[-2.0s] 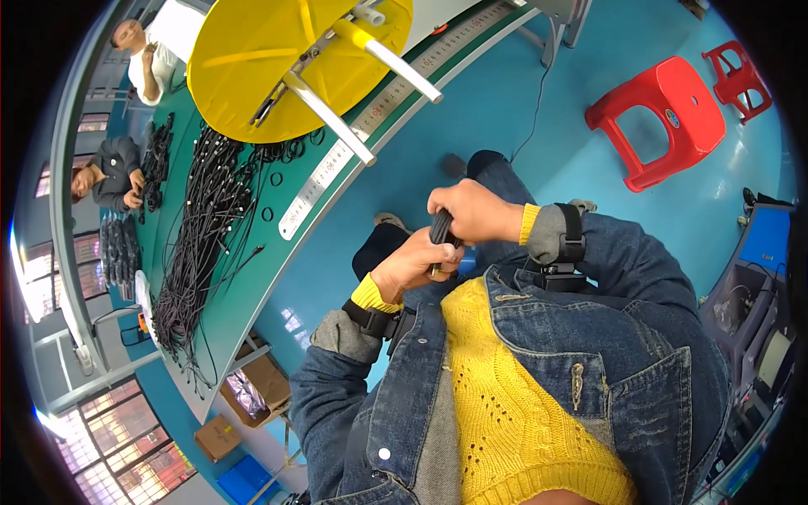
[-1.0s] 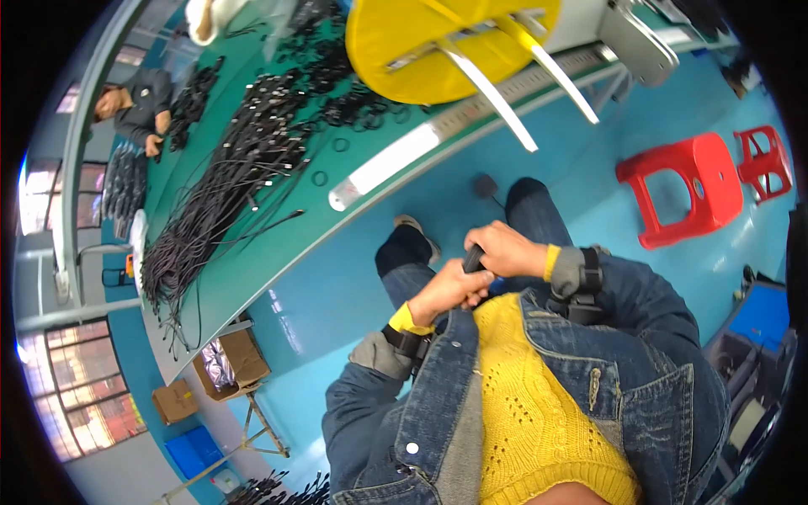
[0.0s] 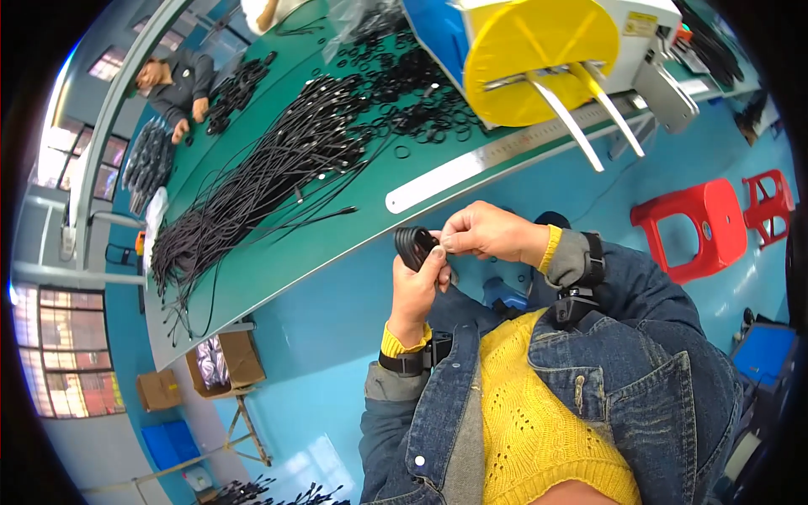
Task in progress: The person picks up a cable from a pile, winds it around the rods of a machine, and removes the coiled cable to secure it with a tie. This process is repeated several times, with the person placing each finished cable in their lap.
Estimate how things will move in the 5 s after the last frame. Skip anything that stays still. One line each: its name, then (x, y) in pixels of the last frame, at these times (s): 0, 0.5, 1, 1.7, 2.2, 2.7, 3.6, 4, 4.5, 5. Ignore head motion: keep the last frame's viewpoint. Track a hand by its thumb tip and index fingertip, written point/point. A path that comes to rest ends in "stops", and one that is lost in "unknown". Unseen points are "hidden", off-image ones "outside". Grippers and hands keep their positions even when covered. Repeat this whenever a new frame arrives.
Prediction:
black cable: (414, 246) (495, 257) (502, 264) (511, 251) (508, 245) (509, 249) (515, 269) (513, 274) (514, 261) (512, 277)
black elastic band: (437, 240) (530, 230) (514, 265) hidden hidden hidden hidden hidden hidden hidden
left hand: (435, 247)/(437, 243) (515, 273)/(514, 273) (519, 290)/(515, 282) (501, 265)/(505, 256) (502, 259)/(501, 253) (500, 256)/(499, 253) (538, 286)/(534, 286) (538, 294)/(531, 290) (534, 271)/(528, 276) (511, 251)/(528, 269)
right hand: (443, 240)/(448, 251) (537, 254)/(523, 249) (518, 275)/(510, 252) (525, 239)/(530, 236) (526, 237)/(530, 233) (526, 240)/(531, 236) (521, 267)/(522, 257) (517, 273)/(520, 263) (518, 262)/(522, 256) (517, 263)/(519, 254)

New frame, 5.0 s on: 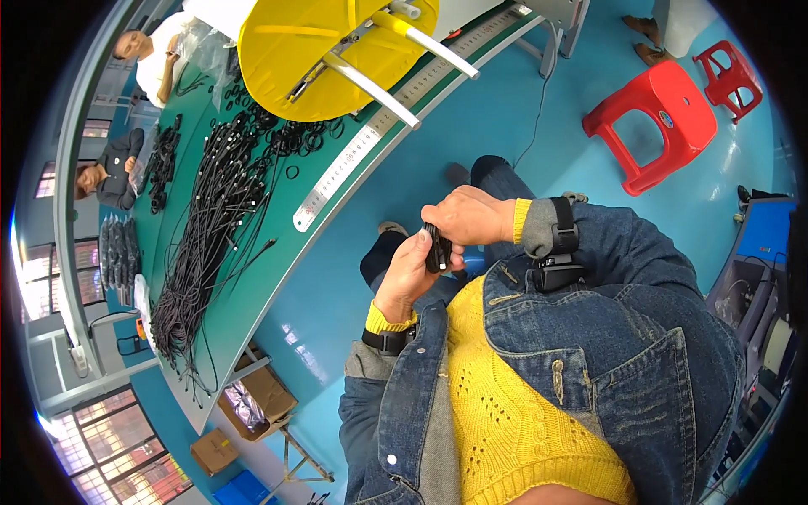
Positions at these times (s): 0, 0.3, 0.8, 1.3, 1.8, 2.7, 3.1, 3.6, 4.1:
black cable: (437, 249) (435, 253) (429, 224) (433, 237) (436, 246) (420, 221) (427, 235) (410, 252) (104, 246)
left hand: (420, 226)/(451, 235) (422, 228)/(451, 232) (436, 237)/(439, 229) (460, 251)/(453, 249) (455, 253)/(450, 251) (425, 232)/(422, 226) (439, 242)/(438, 243) (436, 247)/(435, 249) (139, 261)/(143, 260)
right hand: (439, 232)/(440, 221) (438, 238)/(437, 228) (441, 214)/(445, 205) (438, 237)/(439, 227) (416, 222)/(440, 227) (417, 201)/(418, 192) (406, 211)/(423, 210) (388, 244)/(410, 238) (436, 228)/(453, 225)

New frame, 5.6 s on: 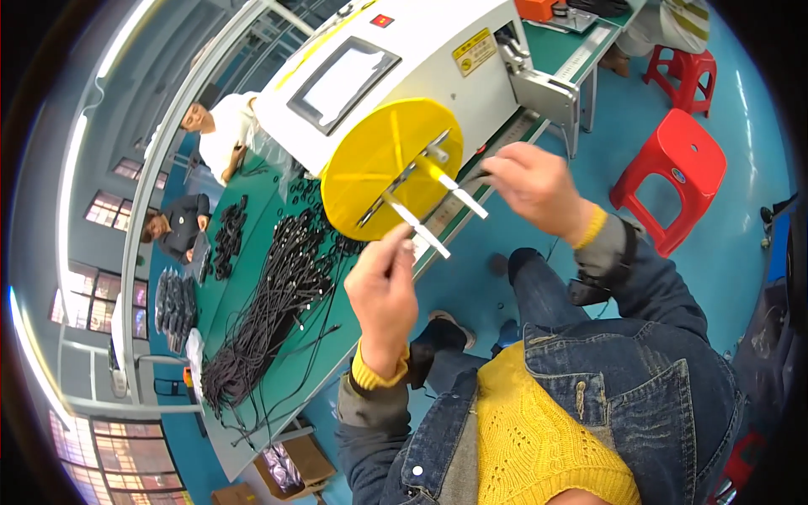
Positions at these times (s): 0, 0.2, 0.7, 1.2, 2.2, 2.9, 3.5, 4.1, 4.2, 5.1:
black cable: (444, 202) (409, 187) (409, 186) (419, 201) (461, 204) (444, 205) (436, 210) (441, 214) (444, 214) (452, 209)
left hand: (412, 253)/(409, 234) (392, 229)/(389, 216) (392, 225)/(390, 213) (396, 241)/(388, 222) (445, 219)/(444, 188) (442, 230)/(438, 212) (442, 236)/(430, 225) (433, 224)/(393, 193) (434, 222)/(400, 193) (453, 224)/(440, 208)
right hand: (497, 186)/(491, 173) (457, 178)/(457, 168) (496, 207)/(500, 204) (525, 256)/(527, 256) (455, 220)/(468, 216) (471, 209)/(487, 203) (458, 229)/(450, 183) (449, 231)/(442, 155) (449, 234)/(446, 157) (444, 229)/(451, 203)

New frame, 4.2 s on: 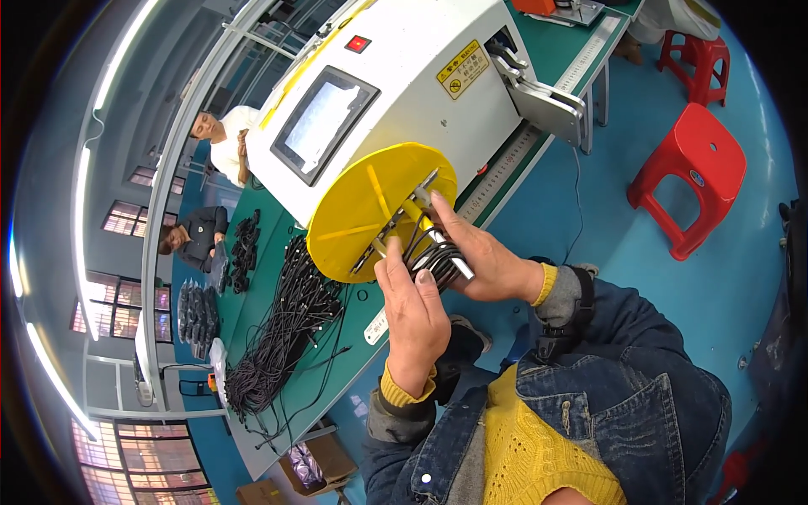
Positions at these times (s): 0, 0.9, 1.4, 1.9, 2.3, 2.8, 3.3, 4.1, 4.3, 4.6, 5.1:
black cable: (436, 261) (444, 256) (491, 309) (454, 349) (464, 363) (463, 359) (409, 364) (422, 354) (423, 360) (448, 366) (436, 368)
black elastic band: (361, 294) (361, 294) (361, 294) (361, 294) (361, 294) (361, 294) (381, 319) (425, 370) (444, 378) (452, 372) hidden
left hand: (424, 273)/(389, 241) (443, 274)/(430, 257) (485, 323)/(474, 316) (460, 348)/(471, 350) (480, 354)/(486, 360) (477, 364)/(483, 364) (428, 364)/(424, 359) (443, 355)/(443, 352) (443, 364)/(444, 362) (466, 377)/(466, 372) (446, 382)/(453, 362)
right hand: (444, 276)/(436, 200) (438, 274)/(444, 247) (480, 302)/(483, 291) (458, 339)/(459, 332) (466, 354)/(464, 343) (471, 355)/(468, 347) (373, 305)/(374, 300) (446, 369)/(446, 373) (463, 383)/(466, 384) (463, 365)/(447, 349) (461, 355)/(461, 345)

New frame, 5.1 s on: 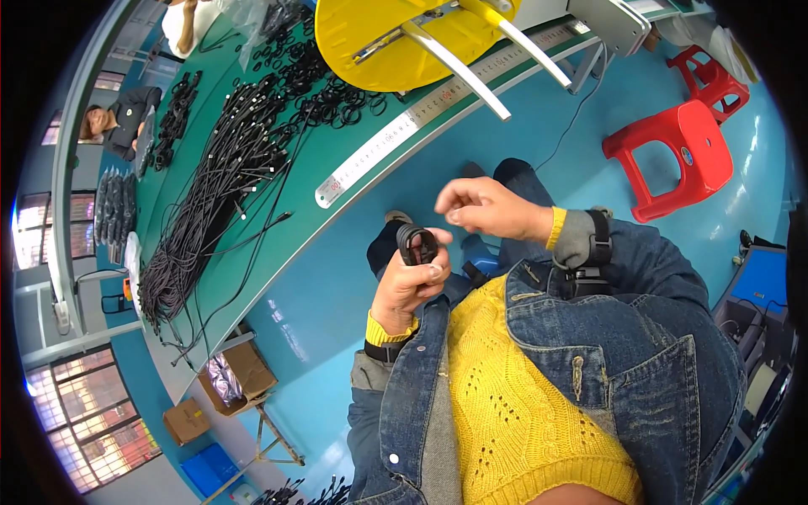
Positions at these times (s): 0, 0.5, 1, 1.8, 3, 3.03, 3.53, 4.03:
black cable: (417, 245) (428, 251) (432, 250) (437, 248) hidden hidden hidden hidden
black cable: hidden hidden hidden hidden (209, 244) (201, 246) (290, 227) (535, 202)
left hand: (432, 264)/(438, 241) (424, 264)/(446, 256) (464, 255)/(456, 249) (455, 261)/(455, 262) (206, 243)/(202, 240) (198, 245)/(195, 243) (225, 319)/(213, 300) (439, 255)/(444, 240)
right hand: (450, 231)/(447, 222) (439, 250)/(437, 234) (418, 253)/(439, 233) (442, 248)/(430, 233) (489, 225)/(489, 218) (487, 225)/(487, 218) (482, 221)/(476, 208) (613, 187)/(604, 139)

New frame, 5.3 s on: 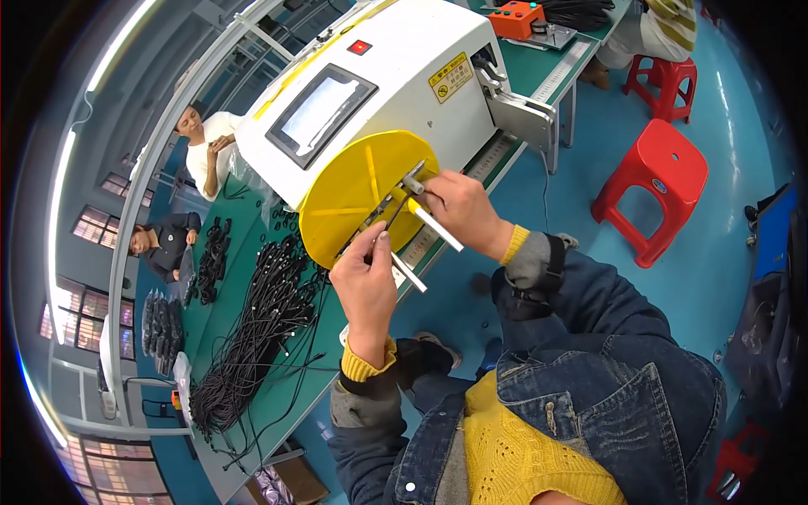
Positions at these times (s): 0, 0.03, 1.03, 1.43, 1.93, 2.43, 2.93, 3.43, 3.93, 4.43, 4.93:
black cable: (395, 215) (393, 213) (394, 235) (413, 239) (418, 236) (419, 242) (425, 240) (455, 268) (455, 340) (458, 358) (464, 359)
left hand: (379, 236)/(377, 224) (378, 233)/(375, 221) (385, 270)/(375, 254) (394, 288)/(384, 269) (411, 266)/(392, 245) (402, 267)/(369, 231) (419, 259)/(407, 240) (454, 287)/(439, 281) (453, 322)/(466, 320) (477, 346)/(483, 353) (474, 350)/(483, 360)
right hand: (424, 196)/(422, 188) (421, 192)/(420, 186) (507, 289)/(508, 289) (511, 292)/(510, 292) (457, 263)/(460, 250) (427, 250)/(416, 190) (426, 252)/(428, 210) (451, 273)/(457, 245) (454, 327)/(456, 315) (465, 348)/(461, 337) (463, 344)/(457, 339)

